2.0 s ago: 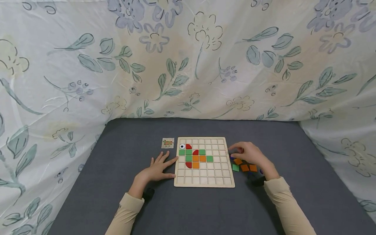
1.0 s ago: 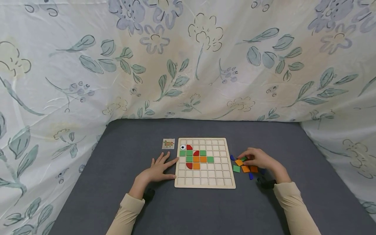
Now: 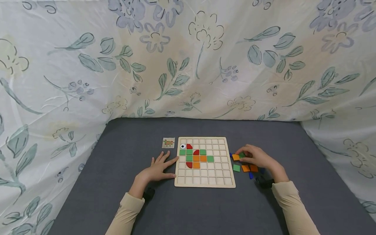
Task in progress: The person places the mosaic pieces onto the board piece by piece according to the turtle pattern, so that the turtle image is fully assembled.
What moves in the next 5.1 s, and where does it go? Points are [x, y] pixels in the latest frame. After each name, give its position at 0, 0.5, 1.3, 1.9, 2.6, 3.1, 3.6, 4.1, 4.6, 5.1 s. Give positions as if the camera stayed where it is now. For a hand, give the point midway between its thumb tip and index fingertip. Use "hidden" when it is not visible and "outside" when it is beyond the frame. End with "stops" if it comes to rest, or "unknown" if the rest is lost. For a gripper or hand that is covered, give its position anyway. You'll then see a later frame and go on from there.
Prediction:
orange square tile: [236, 157] [227, 154] [214, 153] [210, 153] stops
right hand: [240, 158] [231, 155] [217, 153] [213, 153] [219, 152] [233, 153] [245, 156] [251, 160] [252, 161] [247, 158]

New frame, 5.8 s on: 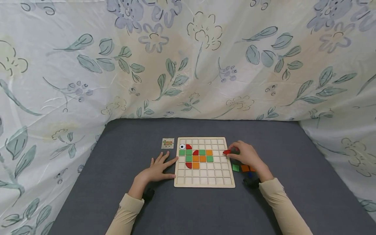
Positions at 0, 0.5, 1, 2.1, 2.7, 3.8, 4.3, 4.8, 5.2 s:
red quarter-circle tile: [227, 152] [219, 152] [217, 153] stops
right hand: [230, 154] [221, 154] [220, 154] [219, 153] [226, 151] [242, 156] [246, 166] stops

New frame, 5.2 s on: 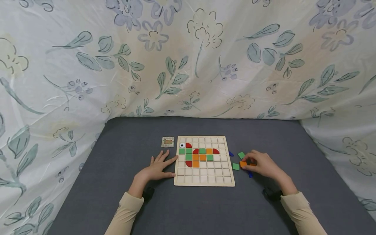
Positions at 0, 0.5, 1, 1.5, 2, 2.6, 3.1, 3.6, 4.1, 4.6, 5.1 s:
orange square tile: [243, 164] [235, 160] [225, 157] [217, 158] stops
right hand: [244, 166] [236, 162] [225, 159] [218, 159] [217, 159] [220, 159] [229, 157] [233, 155] stops

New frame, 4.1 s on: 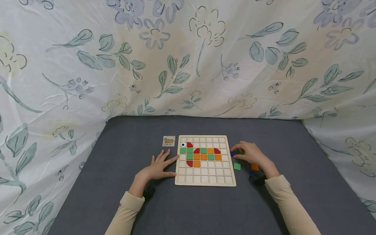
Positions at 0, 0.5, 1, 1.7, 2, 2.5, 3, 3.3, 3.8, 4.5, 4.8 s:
blue semicircle tile: [233, 153] [233, 153] [233, 155] [234, 153] [235, 152] [235, 151] [234, 151] [232, 152] [227, 154] [225, 156] [225, 156]
right hand: [233, 155] [233, 155] [236, 156] [237, 154] [238, 154] [235, 154] [235, 154] [233, 154] [228, 156] stops

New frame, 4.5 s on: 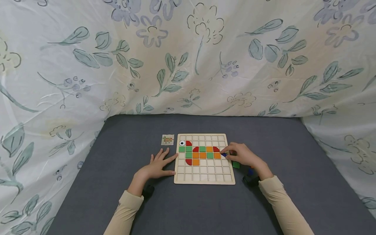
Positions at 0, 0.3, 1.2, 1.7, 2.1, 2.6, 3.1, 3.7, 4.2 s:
green square tile: hidden hidden [242, 152] [242, 152] [242, 152] [242, 152] [241, 154] [232, 153] [220, 155]
right hand: [225, 156] [225, 156] [237, 153] [243, 153] [249, 154] [247, 154] [245, 155] [236, 155] [223, 157]

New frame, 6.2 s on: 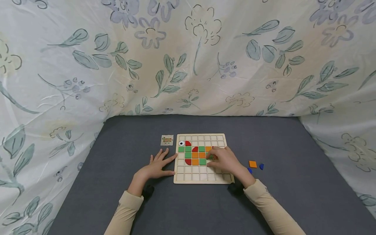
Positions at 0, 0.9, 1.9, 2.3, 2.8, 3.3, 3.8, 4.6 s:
orange square tile: [253, 164] [253, 164] [253, 164] [253, 164] [253, 166] [253, 165] [247, 161] [226, 158]
right hand: [208, 163] [207, 165] [237, 163] [249, 164] [257, 169] [257, 168] [251, 164] [230, 160]

